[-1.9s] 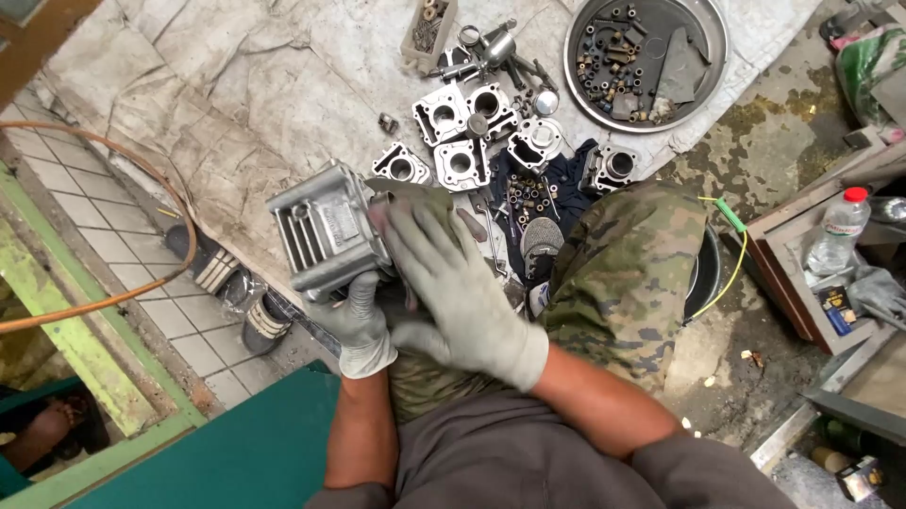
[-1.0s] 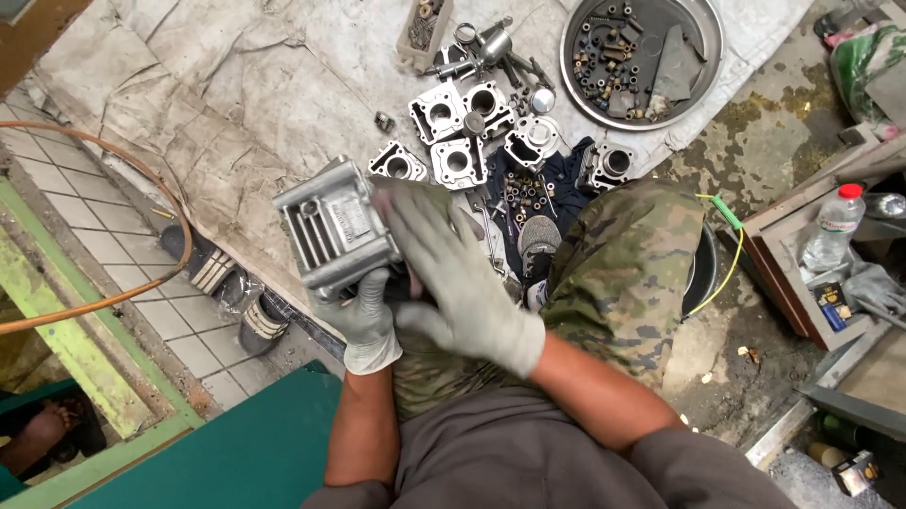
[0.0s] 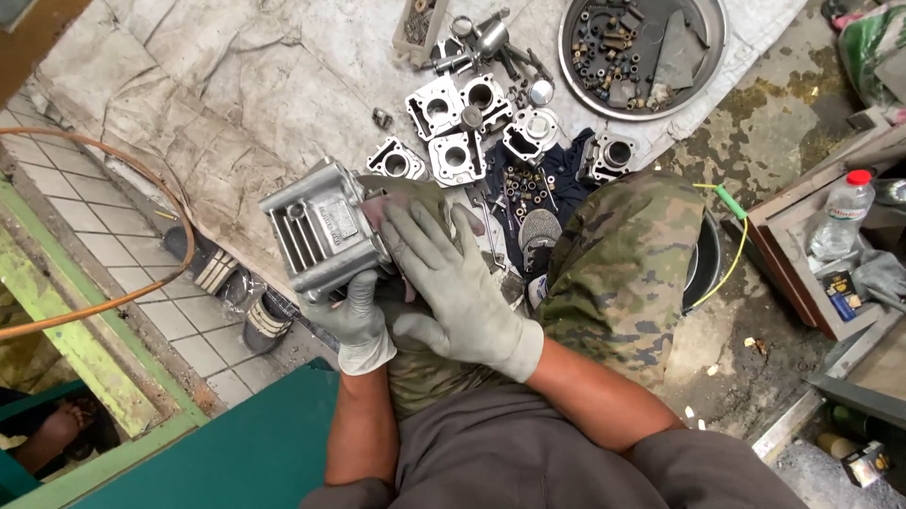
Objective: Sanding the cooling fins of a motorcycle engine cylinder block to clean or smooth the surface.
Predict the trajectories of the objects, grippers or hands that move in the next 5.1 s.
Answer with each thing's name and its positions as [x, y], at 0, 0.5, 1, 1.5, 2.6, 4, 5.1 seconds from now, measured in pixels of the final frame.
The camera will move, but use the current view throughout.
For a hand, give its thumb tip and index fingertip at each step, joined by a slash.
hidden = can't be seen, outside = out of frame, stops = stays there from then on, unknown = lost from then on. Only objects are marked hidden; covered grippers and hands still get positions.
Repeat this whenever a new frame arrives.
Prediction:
reddish-brown sandpaper piece: [384, 226] [376, 219] [381, 212] [379, 204] [382, 236] [378, 214] [386, 202]
left hand: [378, 268]/[353, 248] [372, 265]/[342, 249] [386, 259]/[346, 233] [391, 258]/[333, 224] [379, 267]/[352, 247] [360, 259]/[339, 240] [398, 261]/[353, 248]
right hand: [393, 343]/[383, 224] [387, 328]/[376, 212] [387, 313]/[375, 201] [380, 304]/[373, 187] [389, 311]/[368, 213] [394, 293]/[383, 200] [389, 253]/[364, 169]

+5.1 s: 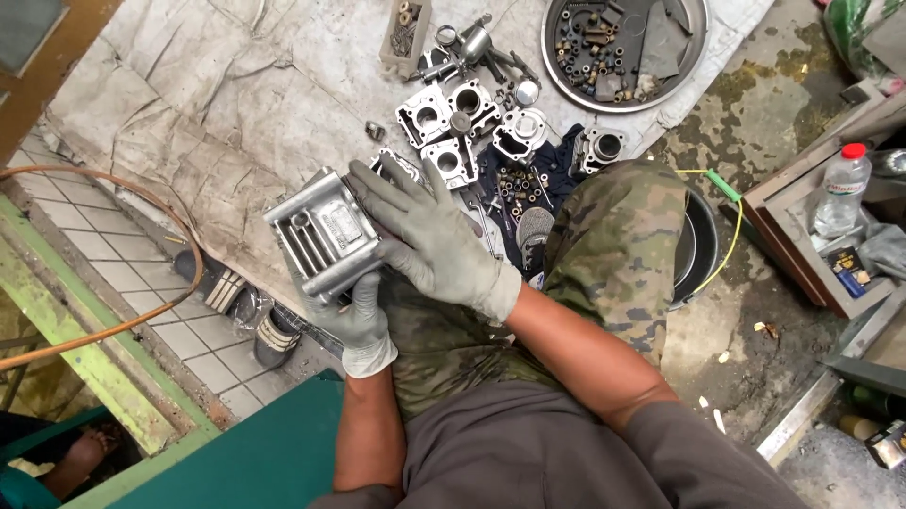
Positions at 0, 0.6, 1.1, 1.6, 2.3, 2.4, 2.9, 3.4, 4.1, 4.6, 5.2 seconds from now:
reddish-brown sandpaper piece: [371, 209] [397, 254] [388, 228] [389, 233] [380, 202] [381, 208] [380, 215] [383, 214] [388, 207] stops
left hand: [388, 267]/[346, 256] [361, 267]/[336, 257] [369, 262]/[343, 252] [365, 266]/[344, 255] [399, 259]/[358, 255] [381, 262]/[353, 249] [363, 266]/[342, 254] [375, 255]/[337, 247] [393, 259]/[347, 243] [402, 266]/[322, 249] [398, 262]/[330, 251]
right hand: [375, 258]/[350, 180] [405, 237]/[370, 226] [370, 231]/[402, 164] [377, 229]/[406, 178] [354, 183]/[390, 117] [364, 203]/[392, 143] [366, 211]/[394, 148] [374, 216]/[401, 155] [372, 205]/[396, 151] [364, 188]/[381, 138] [365, 184]/[387, 133]

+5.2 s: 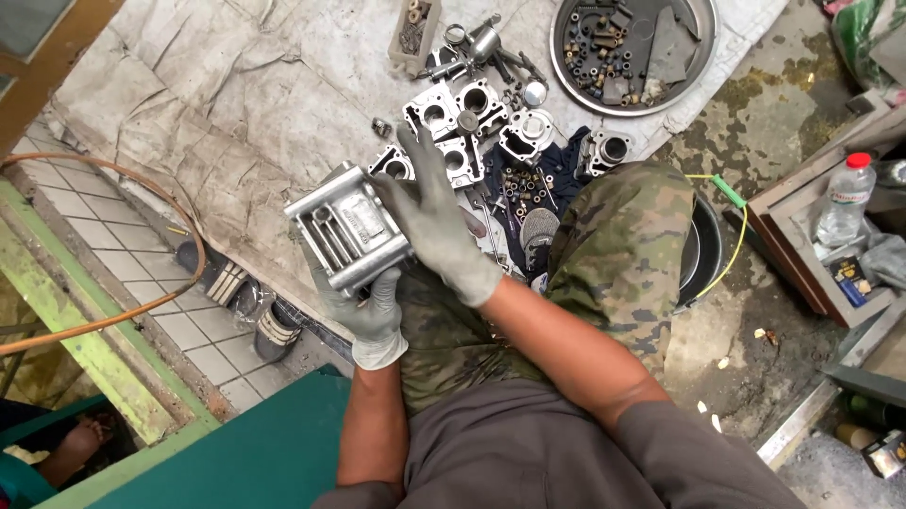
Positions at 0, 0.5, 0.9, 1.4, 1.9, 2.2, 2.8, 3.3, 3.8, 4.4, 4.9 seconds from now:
reddish-brown sandpaper piece: [395, 197] [399, 205] [409, 242] [407, 258] [427, 222] [407, 201] [407, 207] [390, 198] [391, 186] [394, 202] [400, 219]
left hand: [404, 259]/[337, 246] [396, 255]/[334, 239] [388, 255]/[341, 247] [373, 263]/[349, 252] [390, 256]/[351, 250] [393, 259]/[350, 255] [412, 257]/[364, 256] [378, 255]/[305, 228] [410, 254]/[340, 237] [393, 254]/[343, 246] [393, 260]/[354, 256]
right hand: [374, 180]/[397, 129] [379, 190]/[383, 144] [416, 238]/[397, 190] [404, 262]/[407, 225] [416, 214]/[427, 225] [405, 199]/[407, 199] [390, 211]/[416, 175] [373, 201]/[398, 145] [368, 173]/[395, 114] [371, 197]/[376, 164] [379, 213]/[370, 188]

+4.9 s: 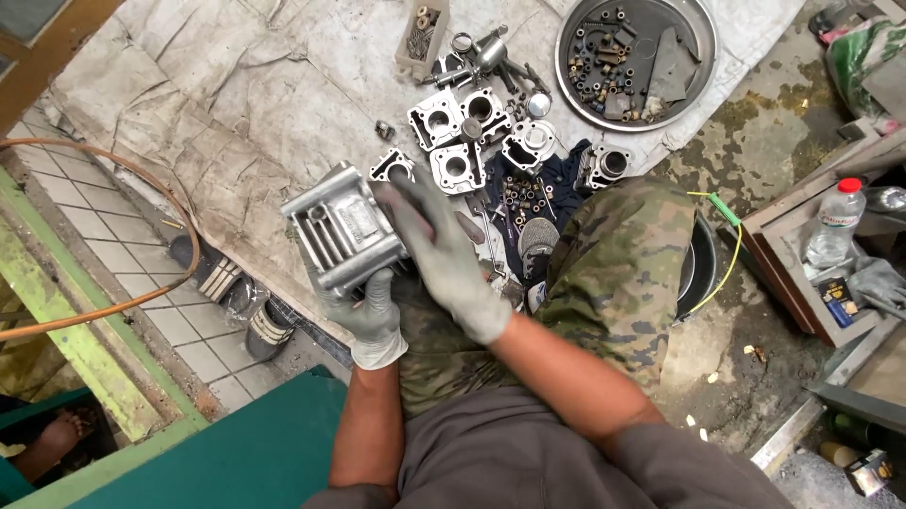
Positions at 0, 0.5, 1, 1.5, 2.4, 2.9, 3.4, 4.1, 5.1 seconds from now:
finned silver cylinder block: [345, 229] [354, 234] [339, 236] [341, 236] [346, 236] [336, 231] [336, 230] [366, 232] [363, 232]
reddish-brown sandpaper piece: [406, 219] [410, 222] [399, 229] [399, 224] [403, 226] [396, 223] [397, 220] [407, 186] [415, 203]
left hand: [398, 260]/[358, 254] [399, 263]/[311, 238] [391, 262]/[345, 252] [391, 271]/[321, 245] [398, 271]/[366, 257] [374, 265]/[345, 255] [384, 263]/[354, 251] [418, 264]/[338, 244] [418, 258]/[340, 243]
right hand: [386, 212]/[377, 187] [396, 220]/[408, 184] [395, 225]/[395, 189] [399, 225]/[401, 189] [399, 229]/[389, 205] [389, 223]/[391, 186] [392, 221]/[392, 186] [396, 187]/[394, 156] [393, 199]/[385, 176]

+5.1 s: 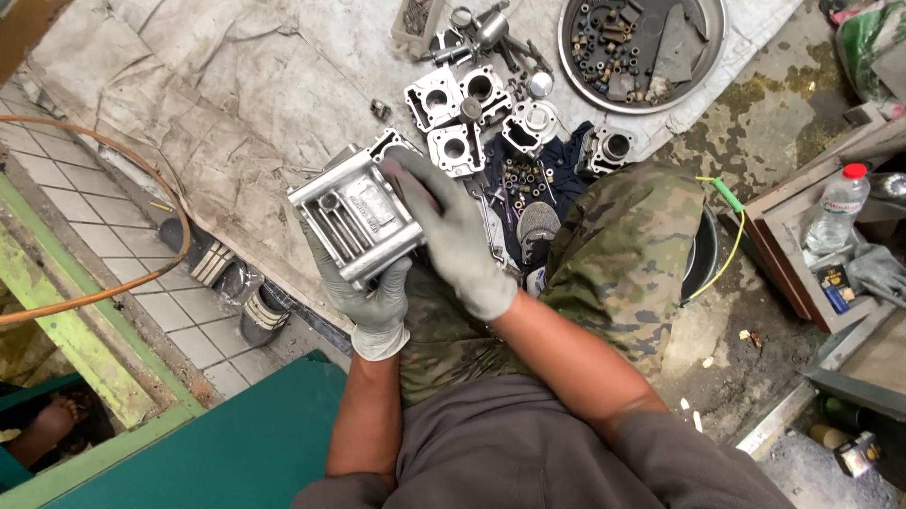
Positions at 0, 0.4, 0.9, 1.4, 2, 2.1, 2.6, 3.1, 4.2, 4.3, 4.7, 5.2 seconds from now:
finned silver cylinder block: [357, 219] [329, 218] [339, 211] [367, 222] [365, 219] [363, 219] [356, 219] [358, 217] [392, 215] stops
reddish-brown sandpaper piece: [412, 189] [395, 200] [404, 193] [420, 200] [414, 197] [423, 215] [418, 217] [410, 198] [442, 201] [451, 214] [440, 213] [445, 226]
left hand: [414, 247]/[333, 231] [387, 246]/[350, 232] [394, 243]/[341, 229] [413, 258]/[324, 224] [411, 260]/[321, 224] [411, 259]/[322, 225] [407, 255]/[319, 224] [411, 253]/[326, 223] [439, 254]/[350, 210] [442, 257]/[353, 208] [433, 257]/[346, 215] [429, 253]/[346, 213]
right hand: [389, 186]/[380, 161] [379, 203]/[393, 159] [391, 199]/[400, 156] [401, 184]/[409, 142] [400, 185]/[405, 145] [413, 216]/[416, 176] [410, 208]/[413, 171] [395, 188]/[397, 149] [429, 196]/[425, 157] [439, 210]/[433, 173] [428, 203]/[426, 167] [435, 220]/[432, 182]

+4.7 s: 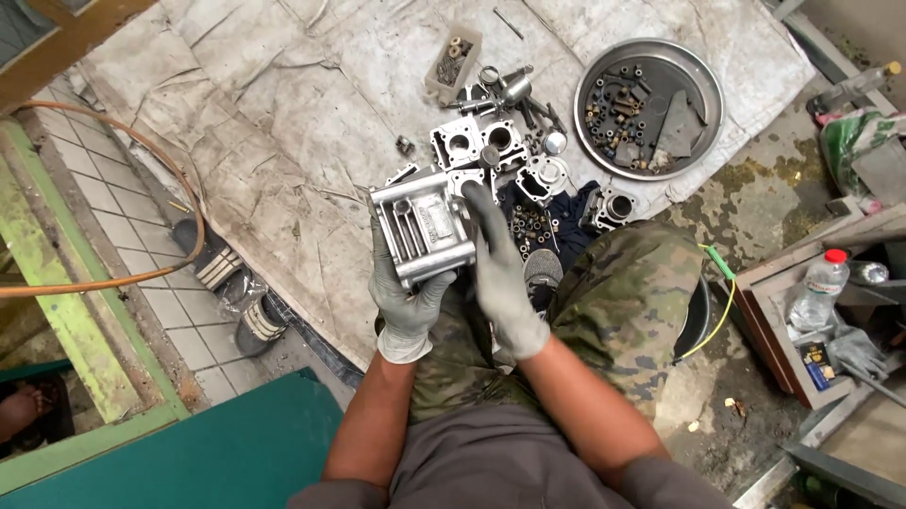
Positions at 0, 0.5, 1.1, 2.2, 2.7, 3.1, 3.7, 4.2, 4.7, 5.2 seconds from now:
finned silver cylinder block: [423, 229] [426, 226] [421, 225] [414, 224] [416, 225] [421, 228] [412, 226] [415, 230] [407, 232] [392, 230]
reddish-brown sandpaper piece: [474, 232] [476, 244] [476, 223] [464, 221] [470, 268] [484, 263] [463, 253] [462, 244] [466, 230] [465, 242]
left hand: [461, 273]/[384, 223] [459, 267]/[385, 221] [455, 269]/[380, 220] [451, 270]/[380, 219] [453, 270]/[382, 222] [456, 272]/[385, 219] [403, 270]/[376, 197] [421, 235]/[367, 188] [403, 228]/[371, 180] [383, 230]/[358, 190]
right hand: [466, 220]/[465, 188] [470, 237]/[467, 203] [460, 211]/[465, 176] [458, 215]/[446, 188] [467, 258]/[467, 245] [494, 268]/[486, 244] [465, 229]/[467, 223] [461, 226]/[463, 223] [477, 225]/[484, 199] [469, 236]/[474, 229]

